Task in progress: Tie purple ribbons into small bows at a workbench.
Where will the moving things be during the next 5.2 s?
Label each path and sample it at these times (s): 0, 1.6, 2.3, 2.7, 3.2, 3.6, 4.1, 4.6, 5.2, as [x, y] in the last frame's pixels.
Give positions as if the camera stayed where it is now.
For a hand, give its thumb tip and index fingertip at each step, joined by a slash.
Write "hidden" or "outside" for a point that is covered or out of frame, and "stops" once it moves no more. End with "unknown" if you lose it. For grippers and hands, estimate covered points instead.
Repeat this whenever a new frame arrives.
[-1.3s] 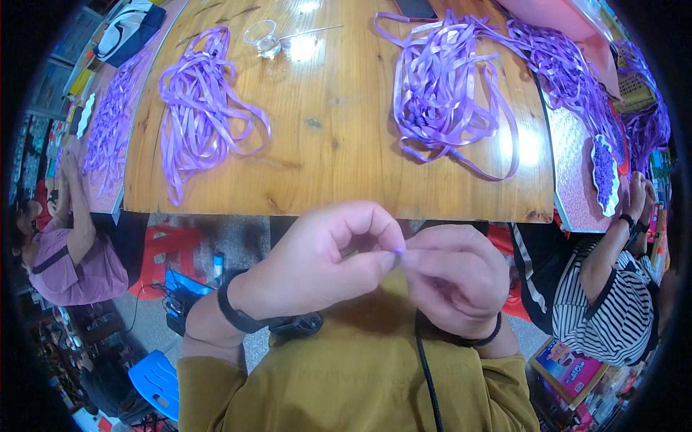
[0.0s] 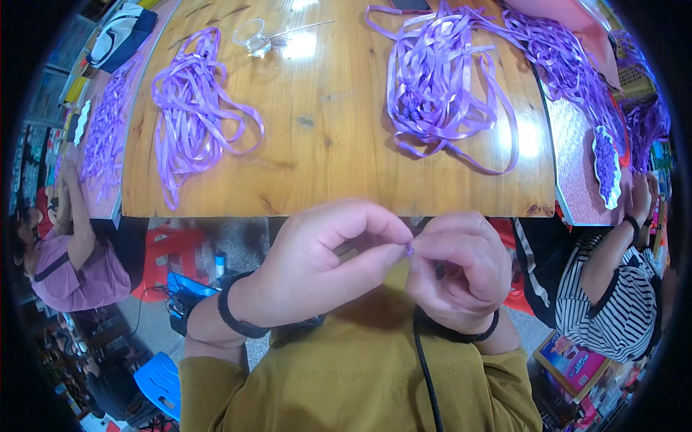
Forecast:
purple satin ribbon strip: [409, 249] [414, 248] [461, 251] [424, 215] [439, 214] [398, 285] [299, 203] [315, 185] [355, 204]
left hand: [390, 253]/[398, 238] [368, 263]/[383, 255] [399, 292]/[406, 284] [365, 273]/[372, 231] [379, 298]/[385, 276] [331, 289]/[329, 275] [123, 197]/[121, 197] [121, 211]/[119, 191] [130, 200]/[130, 183]
right hand: [416, 247]/[423, 244] [398, 267]/[402, 265] [610, 208]/[601, 186] [561, 197]/[574, 175] [391, 287]/[394, 275] [435, 291]/[439, 287] [604, 214]/[594, 226] [595, 219]/[591, 205] [595, 215]/[592, 222]

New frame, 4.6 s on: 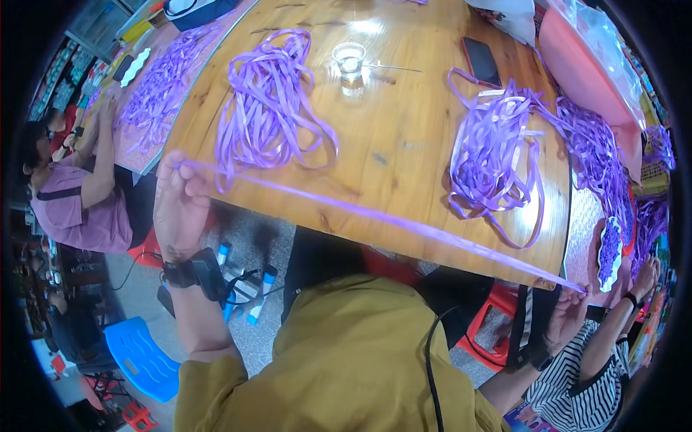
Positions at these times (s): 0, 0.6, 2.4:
purple satin ribbon strip: [384, 218] [412, 243] [480, 294]
left hand: [174, 174]/[178, 153] [193, 167]/[201, 151] [460, 289]/[461, 266]
right hand: [588, 297]/[588, 285] [589, 294]/[585, 300] [529, 295]/[524, 279]

